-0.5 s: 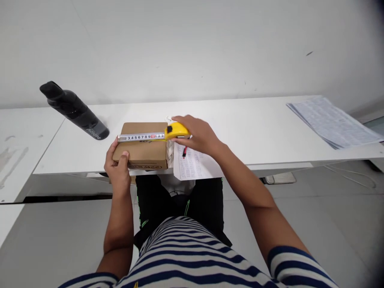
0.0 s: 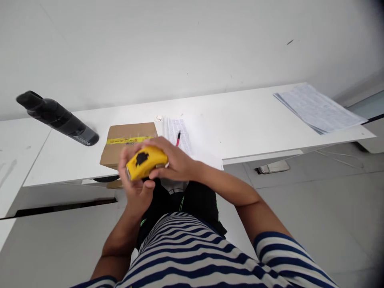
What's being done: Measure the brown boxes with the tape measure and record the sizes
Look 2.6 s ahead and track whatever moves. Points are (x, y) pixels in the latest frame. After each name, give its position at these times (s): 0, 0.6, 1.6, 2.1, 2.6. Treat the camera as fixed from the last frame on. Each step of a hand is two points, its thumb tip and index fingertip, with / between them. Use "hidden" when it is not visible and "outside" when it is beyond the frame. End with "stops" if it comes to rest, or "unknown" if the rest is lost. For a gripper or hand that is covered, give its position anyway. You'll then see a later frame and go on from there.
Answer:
yellow tape measure: (146, 162) (183, 170) stops
red and black pen: (178, 139) (178, 146) (210, 147) stops
left hand: (152, 182)/(126, 153) (191, 177)/(185, 165) (189, 174)/(181, 164) stops
right hand: (153, 182)/(138, 143) (186, 136)/(177, 136) (192, 149)/(202, 156) (192, 149)/(205, 154) (192, 149)/(207, 152)

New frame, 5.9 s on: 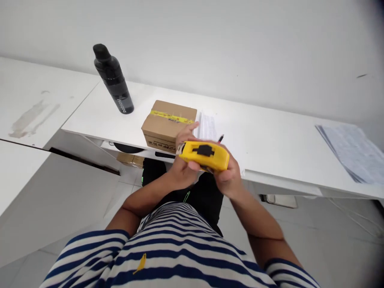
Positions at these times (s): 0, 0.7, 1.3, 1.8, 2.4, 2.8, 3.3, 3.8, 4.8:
yellow tape measure: (204, 154) (233, 127) (212, 135) (163, 132) (206, 147) (207, 124) (151, 106) (163, 109) (149, 106)
small brown cardboard box with yellow tape: (169, 126) (169, 126) (169, 126) (169, 126) (169, 126) (153, 113) (167, 134) stops
left hand: (191, 168)/(197, 144) (144, 103)/(136, 110) (154, 96)/(145, 105) (181, 109)/(178, 113) (201, 127)/(192, 124) (155, 120)/(147, 93) (151, 122)/(142, 105) (150, 123)/(148, 110) (151, 125)/(144, 113)
right hand: (211, 169)/(202, 143) (229, 129)/(231, 122) (202, 144)/(211, 127) (149, 135)/(163, 118) (199, 155)/(216, 140) (203, 130)/(214, 116) (146, 110)/(142, 89) (161, 120)/(162, 93) (149, 117)/(143, 95)

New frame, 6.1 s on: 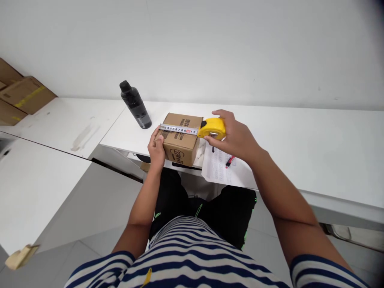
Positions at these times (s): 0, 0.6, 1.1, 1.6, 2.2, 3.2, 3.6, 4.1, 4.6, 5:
yellow tape measure: (212, 128) (229, 148) (223, 176) (222, 162) (221, 163) (222, 163) (222, 164) (223, 164) (220, 163) (205, 173)
red and black pen: (230, 161) (230, 161) (230, 161) (260, 154) (259, 154) (263, 154) (265, 152) (267, 152) (216, 139) (216, 139)
left hand: (161, 134)/(160, 127) (199, 168)/(184, 140) (227, 188)/(227, 172) (226, 167)/(219, 160) (225, 170)/(222, 159) (226, 169)/(222, 160) (226, 170)/(222, 159) (226, 170)/(222, 159) (227, 174)/(219, 164) (198, 189)/(201, 157)
right hand: (206, 139)/(211, 116) (212, 161)/(233, 135) (250, 149)/(244, 137) (248, 143)/(240, 152) (238, 149)/(245, 160) (239, 150)/(249, 161) (239, 149)/(245, 160) (241, 149)/(246, 159) (241, 147)/(260, 130) (201, 191)/(215, 152)

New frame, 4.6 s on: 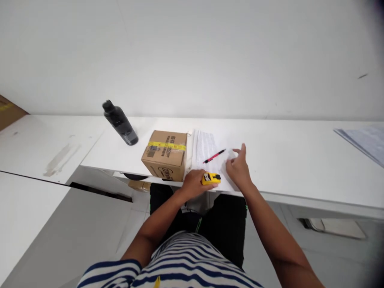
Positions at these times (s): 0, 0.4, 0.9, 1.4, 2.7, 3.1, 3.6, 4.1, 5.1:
yellow tape measure: (211, 178) (198, 196) (200, 174) (196, 149) (177, 122) (171, 127) (175, 121) (174, 125) (203, 167)
small brown cardboard box with yellow tape: (166, 154) (166, 154) (166, 154) (166, 154) (166, 154) (166, 154) (166, 154) (166, 154) (150, 154)
left hand: (218, 190)/(209, 179) (192, 217)/(192, 179) (140, 160)/(135, 163) (157, 142)/(156, 142) (154, 180)/(156, 190) (160, 166)/(163, 157) (160, 170)/(164, 160) (164, 171)/(167, 162) (135, 157)/(130, 151)
right hand: (227, 161)/(241, 145) (195, 216)/(205, 173) (197, 184)/(195, 163) (193, 157)/(195, 139) (184, 122)/(177, 112) (177, 130)/(170, 116) (180, 124)/(177, 113) (179, 126)/(177, 115) (203, 168)/(199, 161)

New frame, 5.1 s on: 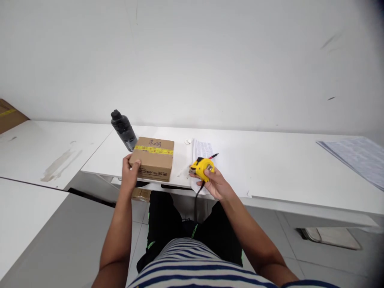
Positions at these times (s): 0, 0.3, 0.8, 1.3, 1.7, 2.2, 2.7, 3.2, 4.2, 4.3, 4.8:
yellow tape measure: (203, 169) (153, 142) (144, 148) (160, 148) (189, 148) (202, 149) (179, 148) (136, 152) (208, 176) stops
small brown cardboard box with yellow tape: (152, 158) (168, 166) (168, 168) (169, 166) (167, 161) (166, 160) (168, 161) (165, 154) stops
red and black pen: (211, 158) (211, 158) (211, 158) (211, 158) (211, 158) (211, 158) (211, 158) (211, 158) (210, 157) (222, 150) (240, 173)
left hand: (138, 160)/(133, 155) (151, 162)/(146, 155) (152, 166)/(140, 156) (151, 165)/(145, 155) (150, 165)/(147, 152) (151, 162)/(146, 151) (151, 164)/(147, 151) (151, 168)/(130, 161) (209, 180)/(205, 173) (209, 180)/(205, 174) (207, 177)/(199, 167)
right hand: (203, 169)/(199, 164) (150, 149)/(154, 137) (142, 155)/(145, 144) (157, 157)/(159, 144) (187, 158)/(186, 144) (200, 159)/(199, 144) (176, 157)/(177, 145) (134, 162)/(137, 147) (221, 155)/(216, 154) (225, 154)/(221, 152) (222, 167)/(230, 178)

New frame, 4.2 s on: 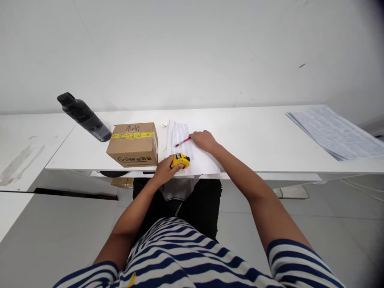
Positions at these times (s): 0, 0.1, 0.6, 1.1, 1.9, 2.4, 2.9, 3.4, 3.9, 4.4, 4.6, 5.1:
yellow tape measure: (181, 161) (181, 161) (179, 160) (180, 159) (180, 159) (180, 159) (180, 159) (180, 159) (180, 159) (181, 160) (178, 168) (145, 171)
red and black pen: (184, 141) (194, 133) (208, 155) (208, 156) (210, 155) (210, 155) (211, 155) (208, 157) (207, 158) (196, 135) stops
left hand: (181, 165)/(179, 158) (181, 164)/(178, 159) (179, 161)/(173, 153) (180, 161)/(172, 153) (180, 161)/(172, 152) (179, 161)/(172, 152) (179, 162)/(172, 152) (180, 162)/(173, 152) (180, 162)/(173, 152) (182, 166)/(176, 155) (171, 173)/(166, 159) (136, 173)/(135, 173)
right hand: (194, 138)/(191, 138) (197, 136)/(194, 135) (192, 151)/(200, 160) (192, 153)/(202, 161) (194, 152)/(204, 160) (195, 153)/(205, 160) (196, 152)/(201, 161) (196, 150)/(196, 151) (196, 151)/(196, 148) (196, 149)/(193, 145) (201, 169)/(191, 151) (150, 177)/(142, 166)

